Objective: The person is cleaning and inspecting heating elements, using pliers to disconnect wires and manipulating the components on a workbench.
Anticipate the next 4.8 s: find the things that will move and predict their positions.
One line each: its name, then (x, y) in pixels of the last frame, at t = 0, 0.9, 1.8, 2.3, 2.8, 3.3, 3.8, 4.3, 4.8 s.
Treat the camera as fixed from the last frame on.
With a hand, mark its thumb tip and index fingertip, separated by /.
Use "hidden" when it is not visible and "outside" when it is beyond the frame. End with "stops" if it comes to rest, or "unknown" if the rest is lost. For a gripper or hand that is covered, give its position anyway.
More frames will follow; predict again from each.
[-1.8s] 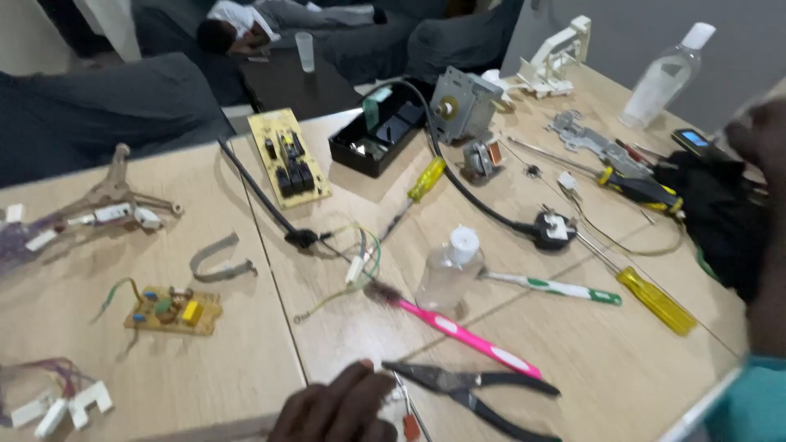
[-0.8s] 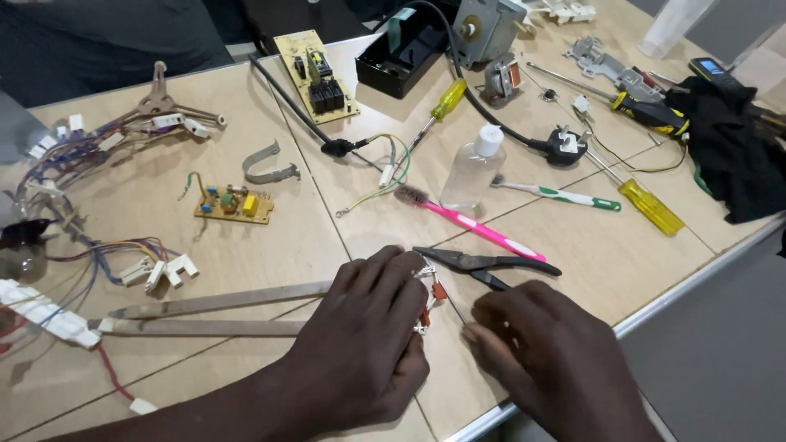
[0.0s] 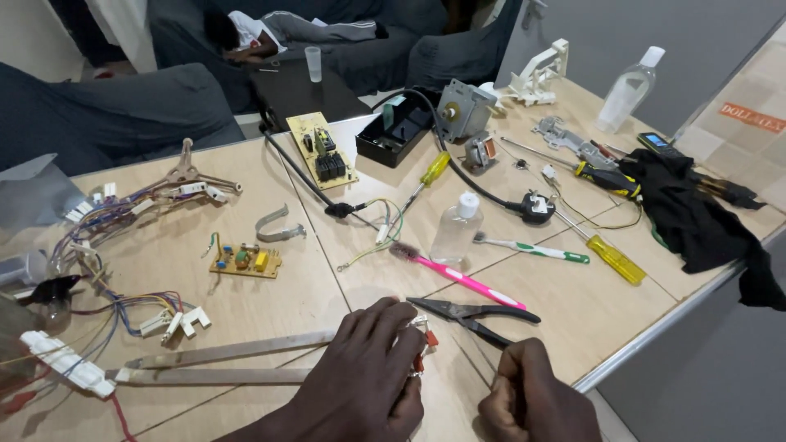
thin metal needle tool: hidden (535, 391) (470, 386) (456, 378) (446, 368) (450, 352) (524, 401) (510, 413) (500, 426)
heating element tube: (252, 349) (252, 353) (250, 350) (247, 352) (249, 354) (263, 346) (259, 342) (266, 339) (270, 337)
heating element tube: (243, 376) (242, 384) (243, 380) (240, 380) (242, 382) (247, 375) (249, 371) (257, 367) (259, 367)
left hand: (410, 387)/(418, 350) (416, 380)/(411, 364) (397, 394)/(407, 363) (401, 393)/(408, 352) (410, 394)/(417, 347) (408, 391)/(421, 337) (408, 392)/(411, 350) stops
right hand: (496, 395)/(504, 392) (497, 372)/(481, 357) (453, 380)/(466, 391) (418, 378)/(410, 370) (418, 377)/(417, 375) (427, 376)/(418, 368) (477, 387)/(475, 380) (471, 399)/(474, 377) (467, 414)/(437, 411)

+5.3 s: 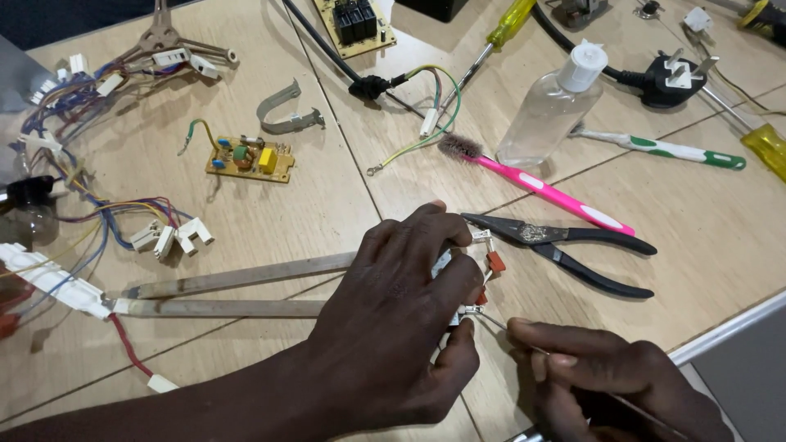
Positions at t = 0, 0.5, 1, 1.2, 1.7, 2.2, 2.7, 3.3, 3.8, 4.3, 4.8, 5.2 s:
thin metal needle tool: (587, 383) (575, 357) (572, 349) (566, 344) (512, 309) (517, 307) (521, 315) (519, 322) (512, 319) (511, 321) (512, 318) (504, 320)
left hand: (454, 336)/(469, 297) (460, 338)/(467, 304) (450, 334)/(467, 301) (450, 333)/(468, 298) (453, 335)/(468, 298) (450, 349)/(465, 295) (444, 343)/(463, 301) (443, 344)/(459, 306) (446, 344)/(460, 302) (454, 326)/(458, 292) (457, 315)/(472, 282) (461, 317)/(475, 289)
right hand: (562, 407)/(533, 353) (546, 377)/(544, 352) (531, 342)/(532, 329) (573, 348)/(547, 332) (559, 329)/(524, 301) (566, 309)/(552, 298) (563, 317)/(539, 305) (549, 325)/(531, 311) (527, 316)/(522, 321) (524, 320)/(518, 333) (526, 335)/(520, 316) (566, 357)/(528, 314)

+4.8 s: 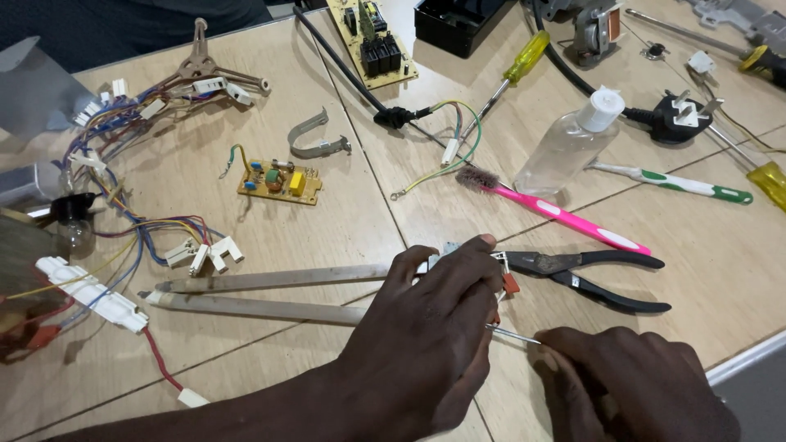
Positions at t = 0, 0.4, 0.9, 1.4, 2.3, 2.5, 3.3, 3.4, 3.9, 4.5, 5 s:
thin metal needle tool: (528, 340) (522, 342) (520, 341) (516, 340) (509, 333) (511, 332) (501, 339) (500, 337) (606, 352) (509, 327) (585, 343)
left hand: (479, 335)/(495, 304) (483, 338)/(497, 311) (486, 329)/(493, 311) (480, 333)/(492, 317) (480, 330)/(496, 309) (478, 331)/(498, 305) (479, 328)/(493, 312) (479, 330)/(496, 304) (473, 326)/(485, 312) (481, 330)/(487, 310) (478, 313)/(496, 296)
right hand: (543, 358)/(536, 339) (583, 381)/(545, 336) (545, 360)/(535, 334) (527, 377)/(528, 344) (529, 342)/(523, 348) (548, 362)/(527, 339) (537, 358)/(511, 352) (524, 359)/(508, 347) (541, 348)/(532, 360) (519, 331)/(515, 349) (509, 332)/(538, 359)

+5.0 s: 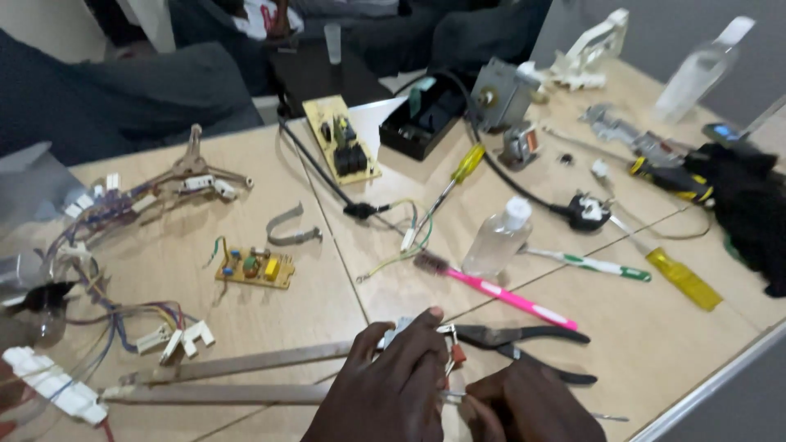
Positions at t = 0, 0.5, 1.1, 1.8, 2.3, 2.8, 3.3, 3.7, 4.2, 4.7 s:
thin metal needle tool: (528, 406) (454, 389) (471, 376) (515, 393) (520, 399) (526, 405) stops
pink toothbrush: (496, 292) (496, 292) (496, 292) (496, 292) (496, 292) (496, 292) (553, 340) (557, 334) (498, 281) (496, 266)
heating element tube: (255, 361) (254, 352) (267, 352) (275, 353) (273, 355) (274, 354) (276, 361) (268, 363) (259, 363) (261, 361)
heating element tube: (241, 394) (241, 385) (254, 384) (262, 385) (261, 386) (262, 384) (261, 391) (254, 394) (248, 393) (247, 393)
left hand: (433, 382)/(448, 365) (424, 381)/(439, 374) (422, 416)/(439, 379) (414, 406)/(446, 366) (421, 408)/(439, 377) (424, 423)/(441, 389) (429, 417)/(442, 392) (433, 425)/(447, 388) (435, 431)/(449, 385) (427, 431)/(443, 379)
right hand: (466, 400)/(492, 426) (469, 394)/(489, 418) (497, 395)/(486, 368) (450, 411)/(451, 393) (449, 409)/(455, 397) (547, 355)/(528, 319) (560, 351)/(540, 298) (598, 337)/(583, 327) (524, 307)/(520, 287) (537, 304)/(525, 277)

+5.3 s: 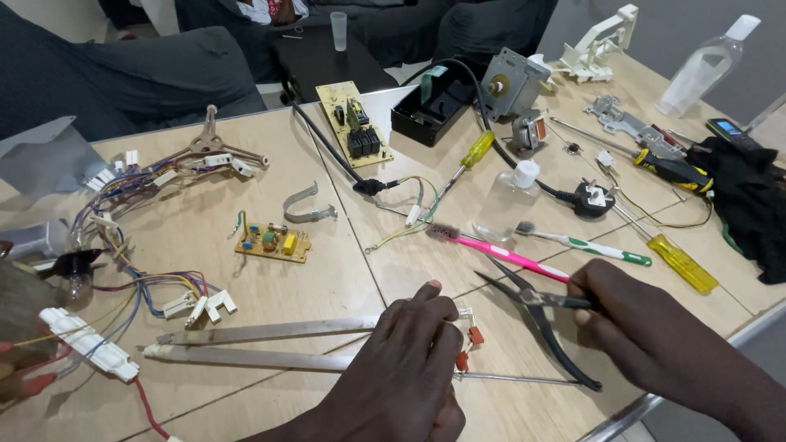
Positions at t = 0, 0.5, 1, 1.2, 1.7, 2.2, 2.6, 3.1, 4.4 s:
black needle-nose pliers: (531, 298) (622, 411) (575, 435) outside (533, 426) (535, 415) (538, 409) (532, 395) (587, 378)
heating element tube: (278, 330) (278, 329) (284, 322) (294, 327) (291, 326) (286, 329) (285, 329) (284, 325) (313, 303)
heating element tube: (268, 360) (267, 357) (273, 349) (280, 354) (277, 354) (273, 357) (272, 357) (272, 354) (271, 344)
left hand: (431, 400)/(444, 364) (432, 394)/(452, 348) (449, 401)/(457, 354) (446, 398)/(457, 368) (453, 389)/(458, 365) (447, 378)/(467, 349) (441, 372)/(460, 350) (437, 371)/(454, 350) (435, 374)/(457, 322)
right hand: (580, 310)/(579, 314) (641, 441)/(610, 380) unknown

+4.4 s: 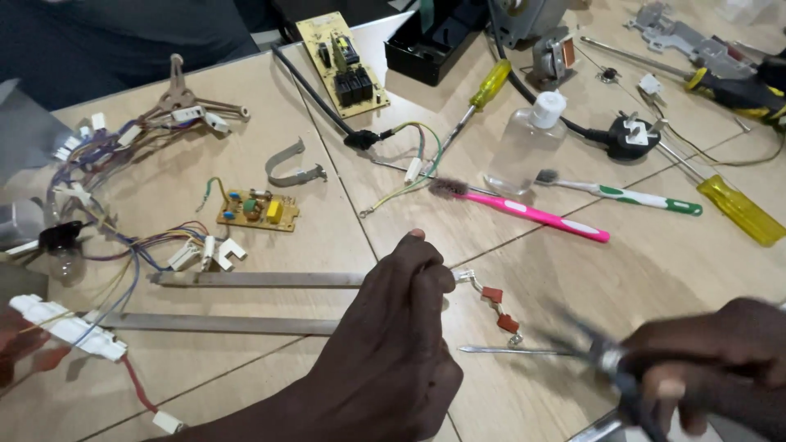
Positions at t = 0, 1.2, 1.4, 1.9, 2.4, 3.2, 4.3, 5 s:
thin metal needle tool: (534, 351) (534, 351) (534, 351) (534, 351) (534, 351) (534, 351) hidden (505, 369)
black needle-nose pliers: (609, 357) (554, 292) stops
heating element tube: (285, 280) (273, 289) (270, 289) (289, 276) (332, 262) (311, 307) (275, 331) (270, 326)
heating element tube: (246, 325) (227, 340) stops
short wire with red connectors: (500, 309) (500, 309) (500, 305) (500, 293) (533, 267) (513, 329) (499, 310) (496, 314)
left hand: (430, 352)/(453, 294) (435, 346)/(442, 288) (427, 349)/(434, 288) (423, 348)/(407, 292) (492, 417)/(483, 431) (465, 365)/(462, 306) (460, 355)/(464, 331) (460, 355)/(458, 338)
right hand: (645, 375)/(616, 384) (480, 290)/(462, 251) (444, 290)/(412, 256) (470, 265)/(465, 252) (482, 263)/(479, 254) (487, 344)/(487, 310) (492, 351)/(486, 351) (533, 381)/(515, 357)

